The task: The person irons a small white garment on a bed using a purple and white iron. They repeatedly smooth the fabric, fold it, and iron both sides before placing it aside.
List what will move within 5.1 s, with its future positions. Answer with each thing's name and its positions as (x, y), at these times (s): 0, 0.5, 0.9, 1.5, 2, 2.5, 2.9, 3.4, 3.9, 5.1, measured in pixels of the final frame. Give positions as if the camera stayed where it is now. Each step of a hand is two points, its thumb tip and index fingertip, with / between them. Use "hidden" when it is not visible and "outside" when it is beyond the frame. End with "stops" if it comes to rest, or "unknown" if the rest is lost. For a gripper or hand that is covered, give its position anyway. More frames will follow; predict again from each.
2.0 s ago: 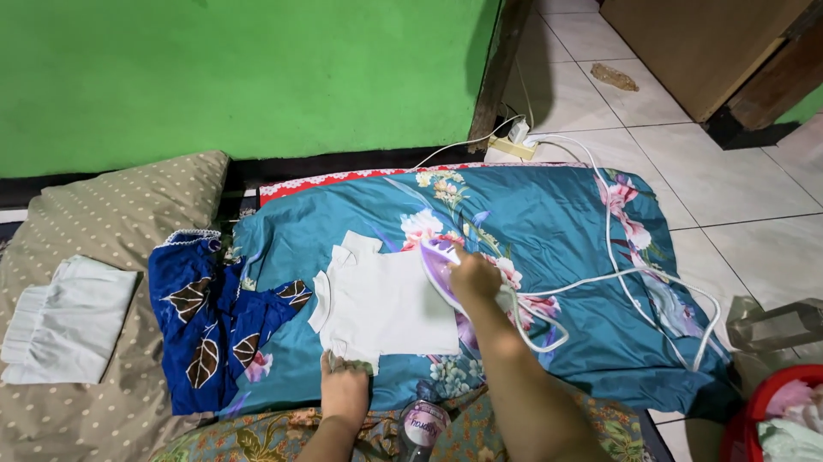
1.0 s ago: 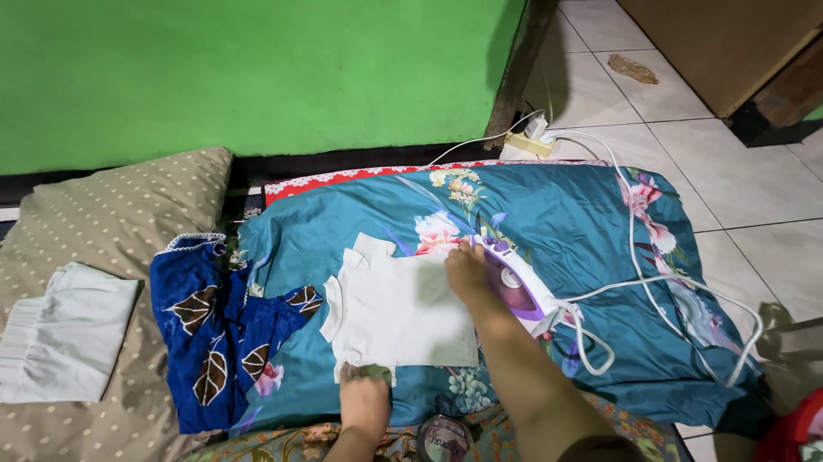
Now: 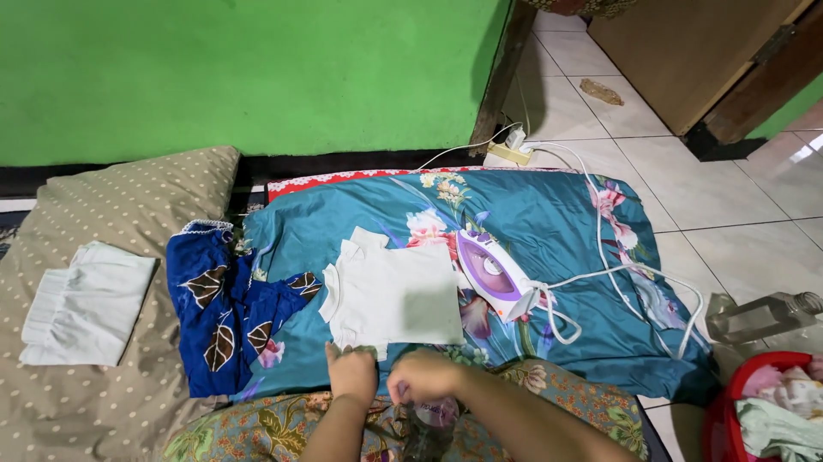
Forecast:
purple and white iron: (496, 275) (496, 275) (496, 275) (489, 274) (472, 256) (378, 298) (375, 294) (371, 294) (371, 297) (388, 284)
left hand: (358, 367)/(368, 365) (366, 366)/(365, 366) (372, 368)/(375, 379) (333, 310)/(319, 306) (330, 318)/(326, 323) (329, 327)/(325, 325) (309, 305)/(310, 310) (330, 275)/(328, 278) (340, 270)/(335, 258) (327, 333)/(331, 336)
right hand: (417, 391)/(400, 407) (410, 281)/(418, 258) (377, 309)/(373, 280) (487, 252)/(504, 256) (475, 246)/(481, 231) (377, 292)/(369, 278) (367, 293)/(359, 281) (370, 294)/(365, 286) (373, 298)/(363, 283) (378, 279)/(376, 271)

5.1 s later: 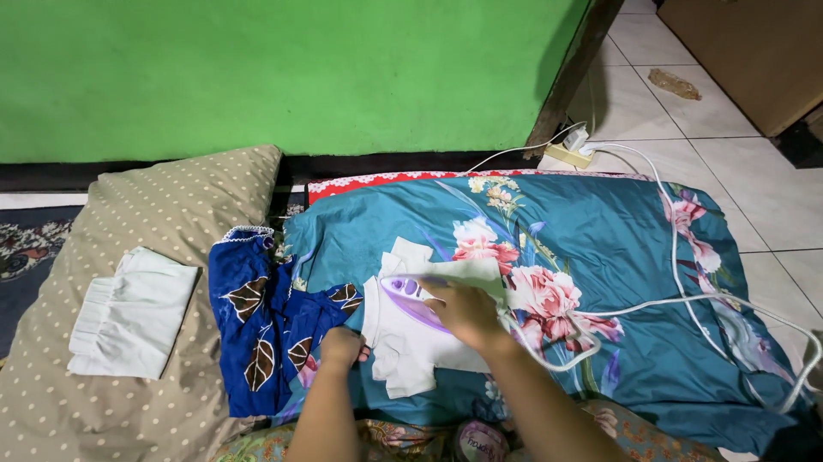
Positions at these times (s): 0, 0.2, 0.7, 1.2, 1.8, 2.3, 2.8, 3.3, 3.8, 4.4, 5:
purple and white iron: (435, 304) (417, 327) (457, 338) (559, 319) (573, 323) stops
left hand: (364, 342)/(368, 345) (362, 343)/(368, 346) (356, 338)/(361, 338) (370, 363)/(382, 341) (397, 358)/(396, 357) (385, 326)/(360, 313) (381, 342)/(386, 310) (383, 342)/(393, 318) (392, 346)/(366, 320) (382, 367)/(375, 329) (380, 361)/(371, 338)
right hand: (424, 298)/(421, 287) (414, 322)/(404, 307) (451, 324)/(449, 316) (568, 300)/(571, 286) (490, 350)/(483, 344) (493, 335)/(491, 320) (506, 345)/(504, 314) (508, 348)/(499, 312) (470, 361)/(456, 337) (441, 391)/(423, 364) (493, 334)/(490, 331)

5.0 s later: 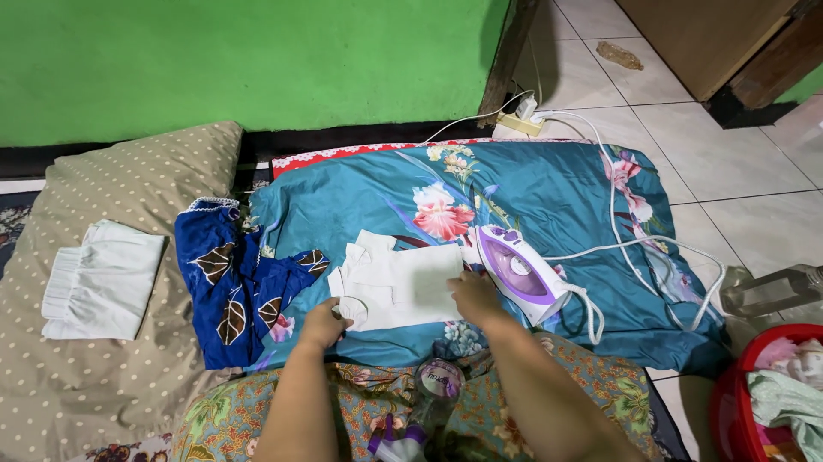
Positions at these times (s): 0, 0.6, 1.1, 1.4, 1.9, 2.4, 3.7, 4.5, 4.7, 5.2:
left hand: (349, 322)/(340, 303) (352, 315)/(346, 302) (350, 302)/(339, 302) (371, 326)/(368, 316) (363, 281)/(359, 282) (369, 252)/(377, 254) (351, 314)/(356, 311) (382, 309)/(377, 291) (370, 301)/(374, 292) (341, 305)/(342, 309)
right hand: (453, 292)/(451, 290) (453, 290)/(448, 287) (440, 310)/(435, 301) (436, 308)/(435, 306) (437, 284)/(435, 282) (439, 275)/(434, 265) (441, 298)/(441, 287) (449, 288)/(444, 285) (447, 290)/(451, 273) (459, 295)/(453, 292)

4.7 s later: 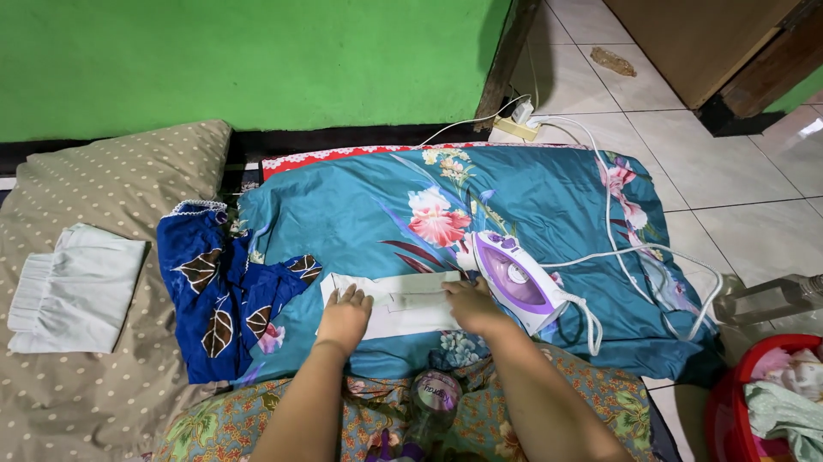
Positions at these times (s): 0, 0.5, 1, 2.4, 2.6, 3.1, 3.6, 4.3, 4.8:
left hand: (361, 312)/(365, 303) (330, 317)/(332, 321) (338, 335)/(329, 330) (338, 332)/(325, 330) (337, 332)/(334, 330) (338, 339)/(331, 333) (339, 304)/(337, 298) (349, 286)/(341, 276) (400, 317)/(369, 285)
right hand: (441, 302)/(446, 285) (453, 306)/(447, 302) (449, 314)/(454, 302) (466, 321)/(457, 303) (467, 320)/(457, 303) (468, 323)/(460, 303) (449, 310)/(440, 299) (430, 306)/(427, 286) (414, 308)/(441, 272)

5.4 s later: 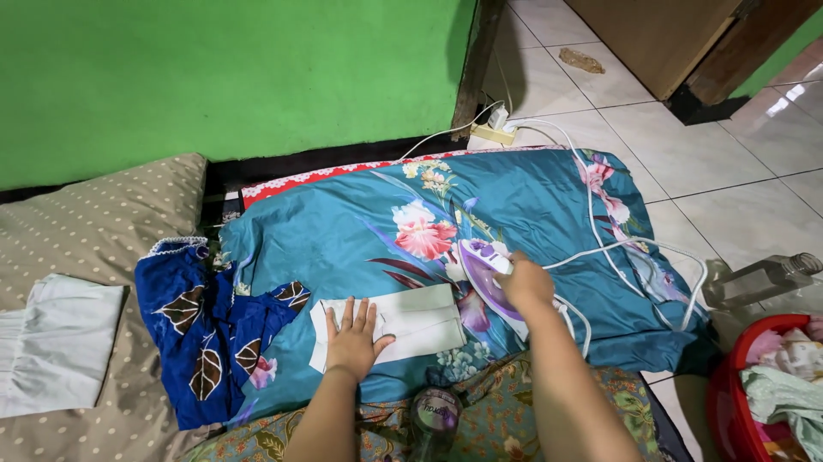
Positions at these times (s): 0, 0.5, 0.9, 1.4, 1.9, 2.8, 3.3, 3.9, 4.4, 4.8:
purple and white iron: (499, 284) (419, 332) (423, 334) (450, 325) (480, 303) (504, 278) (514, 284) stops
small white shirt: (388, 327) (388, 327) (388, 327) (388, 327) (388, 327) (388, 327) (391, 329) (384, 328) (379, 328) (367, 331)
left hand: (395, 336)/(374, 307) (373, 333)/(361, 312) (369, 338)/(356, 315) (368, 338)/(353, 314) (368, 337)/(354, 314) (393, 339)/(369, 307) (401, 341)/(399, 311) (396, 338)/(400, 312) (398, 340)/(398, 313) (339, 295)/(356, 296)
right hand: (493, 275)/(507, 261) (415, 325)/(409, 288) (427, 325)/(418, 293) (461, 314)/(443, 287) (496, 294)/(487, 262) (508, 272)/(513, 258) (439, 299)/(458, 300) (442, 301)/(454, 296) (429, 290)/(438, 288) (378, 302)/(385, 291)

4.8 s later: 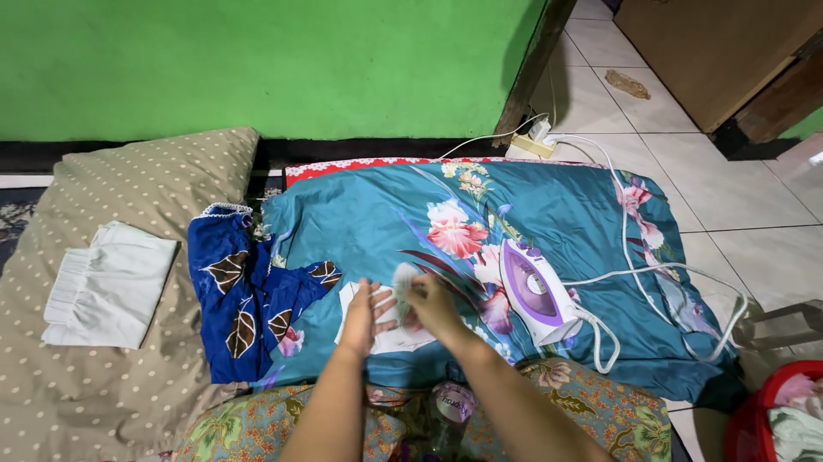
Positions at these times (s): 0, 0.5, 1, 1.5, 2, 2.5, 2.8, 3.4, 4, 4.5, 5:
small white shirt: (391, 316) (398, 324) (392, 319) (409, 318) (407, 319) (395, 316) (385, 318) (384, 316) (382, 317) (396, 289) (406, 296)
left hand: (363, 279)/(378, 284) (387, 301)/(381, 297) (411, 292)/(423, 294) (430, 327)/(431, 303) (417, 330)/(426, 306) (425, 327)/(426, 304) (364, 282)/(380, 291) (371, 296)/(368, 293) (373, 300)/(370, 283) (404, 306)/(382, 267) (383, 306)/(367, 304)
right hand: (402, 291)/(409, 282) (424, 307)/(425, 296) (428, 327)/(445, 283) (469, 301)/(476, 309) (467, 291)/(478, 306) (434, 283)/(437, 286) (388, 293)/(393, 289) (407, 300)/(403, 277) (386, 326)/(398, 293) (402, 294)/(407, 279) (411, 327)/(403, 323)

